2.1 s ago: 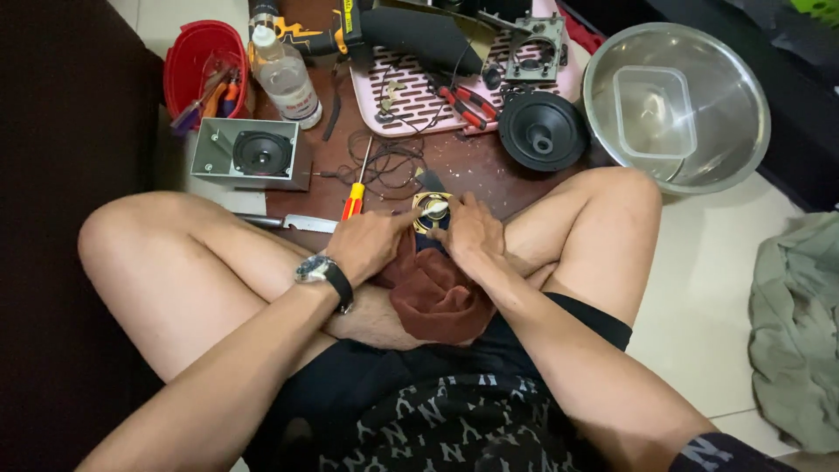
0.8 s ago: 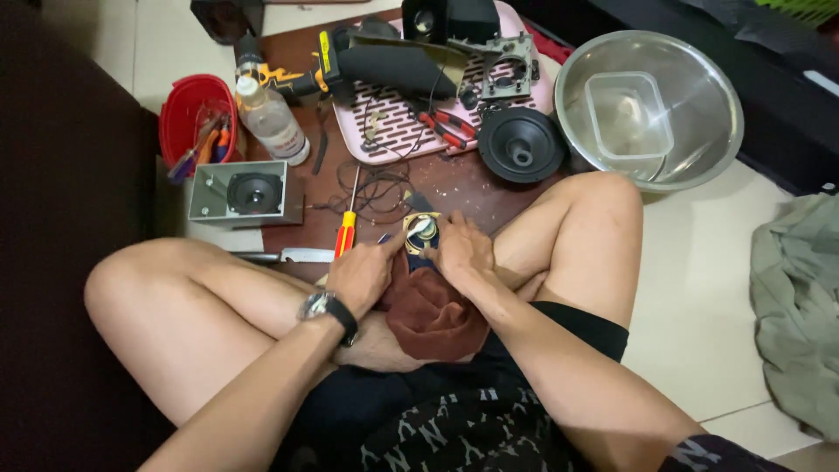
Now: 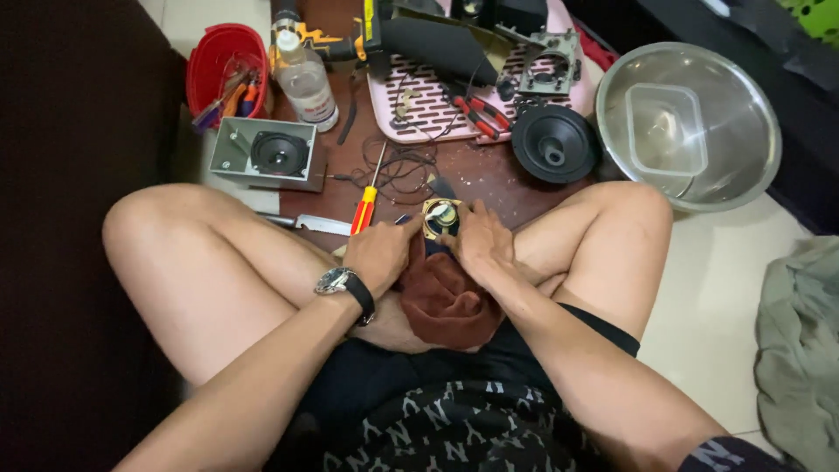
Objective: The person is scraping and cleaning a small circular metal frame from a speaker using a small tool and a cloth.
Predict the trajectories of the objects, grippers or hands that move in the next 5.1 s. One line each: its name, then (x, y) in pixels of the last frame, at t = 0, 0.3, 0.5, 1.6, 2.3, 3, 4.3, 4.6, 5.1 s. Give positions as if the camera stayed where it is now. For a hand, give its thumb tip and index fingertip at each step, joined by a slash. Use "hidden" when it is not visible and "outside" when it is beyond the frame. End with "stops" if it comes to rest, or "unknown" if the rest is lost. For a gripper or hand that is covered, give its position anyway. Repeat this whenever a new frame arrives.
white and teal toothbrush: (422, 222) (425, 230) (423, 221) (427, 215) (424, 230) (421, 216) (420, 211) (388, 226) (419, 226)
left hand: (401, 237)/(424, 223) (400, 242)/(429, 228) (399, 237)/(428, 221) (404, 235)/(427, 216) (411, 241)/(436, 230) (405, 232)/(424, 220) (411, 225)/(422, 213) (390, 217)/(396, 220) (412, 232)/(423, 215)
right hand: (441, 239)/(459, 214) (443, 239)/(460, 213) (443, 239)/(460, 214) (442, 238)/(461, 215) (442, 237)/(462, 214) (442, 239)/(463, 215) (430, 238)/(469, 191) (419, 223)/(458, 193) (460, 205)/(462, 214)

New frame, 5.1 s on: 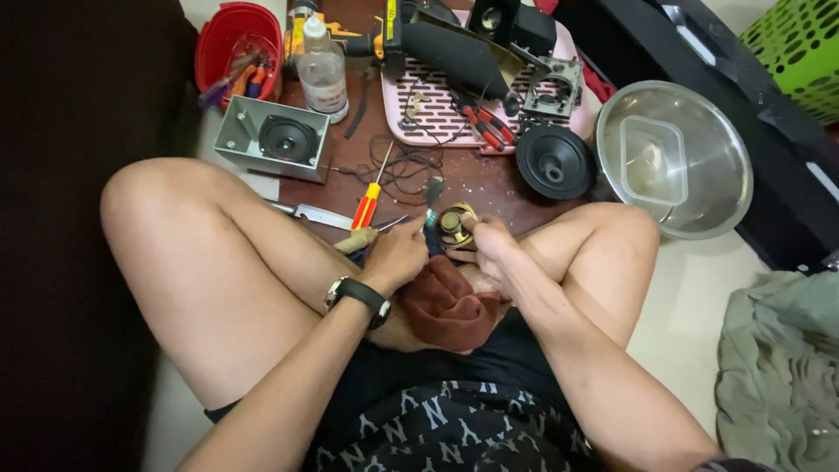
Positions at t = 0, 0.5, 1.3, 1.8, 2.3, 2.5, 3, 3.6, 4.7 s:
white and teal toothbrush: (425, 228) (439, 229) (443, 234) (445, 231) (441, 233) (446, 231) (433, 227) (439, 229) (443, 235)
left hand: (419, 233)/(429, 217) (438, 245)/(443, 222) (441, 247)/(450, 226) (443, 247)/(453, 229) (435, 245)/(448, 228) (440, 245)/(452, 226) (431, 240)/(440, 223) (433, 246)/(444, 228) (438, 253)/(450, 237)

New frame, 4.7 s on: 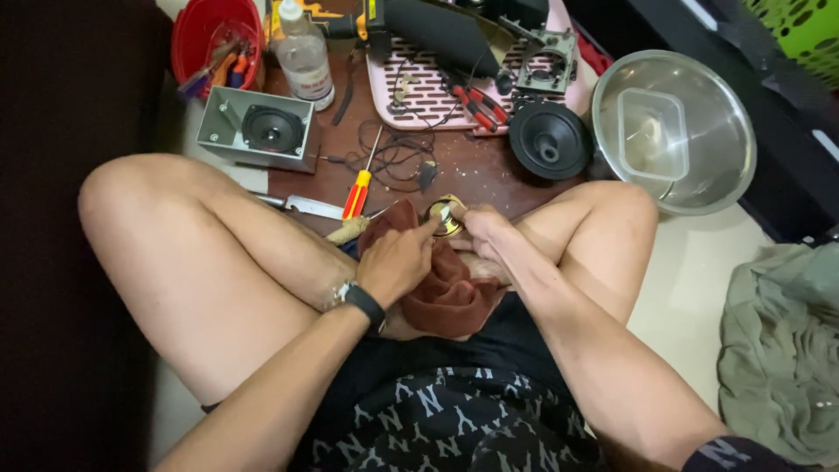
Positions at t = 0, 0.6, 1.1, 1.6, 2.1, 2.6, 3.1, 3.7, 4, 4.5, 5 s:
left hand: (429, 242)/(442, 225) (422, 230)/(429, 212) (422, 228)/(429, 208) (425, 228)/(431, 210) (425, 229)/(431, 210) (429, 236)/(438, 216) (429, 233)/(438, 215) (427, 225)/(433, 212) (429, 243)/(438, 225) (429, 235)/(439, 216) (428, 251)/(449, 221)

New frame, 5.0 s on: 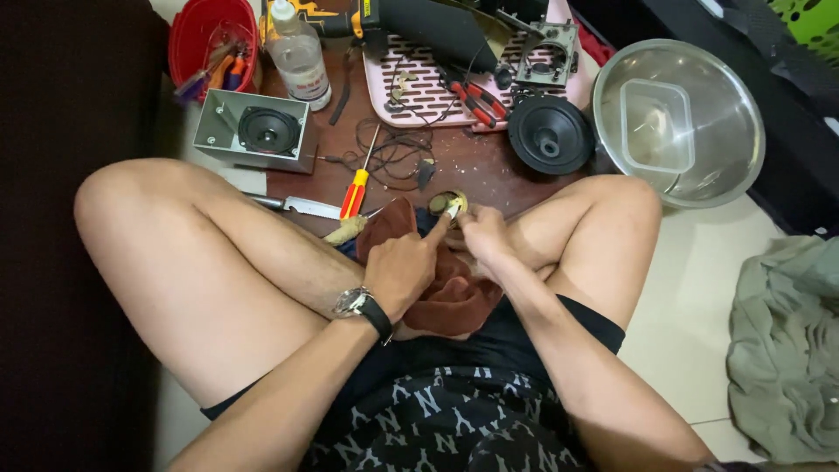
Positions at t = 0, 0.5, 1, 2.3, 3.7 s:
white and teal toothbrush: (446, 219) (449, 215) (447, 215) (436, 210) (411, 188)
left hand: (425, 250)/(446, 219) (437, 243)/(452, 210) (447, 237)/(453, 209) (421, 227)/(441, 208) (409, 193)/(413, 176)

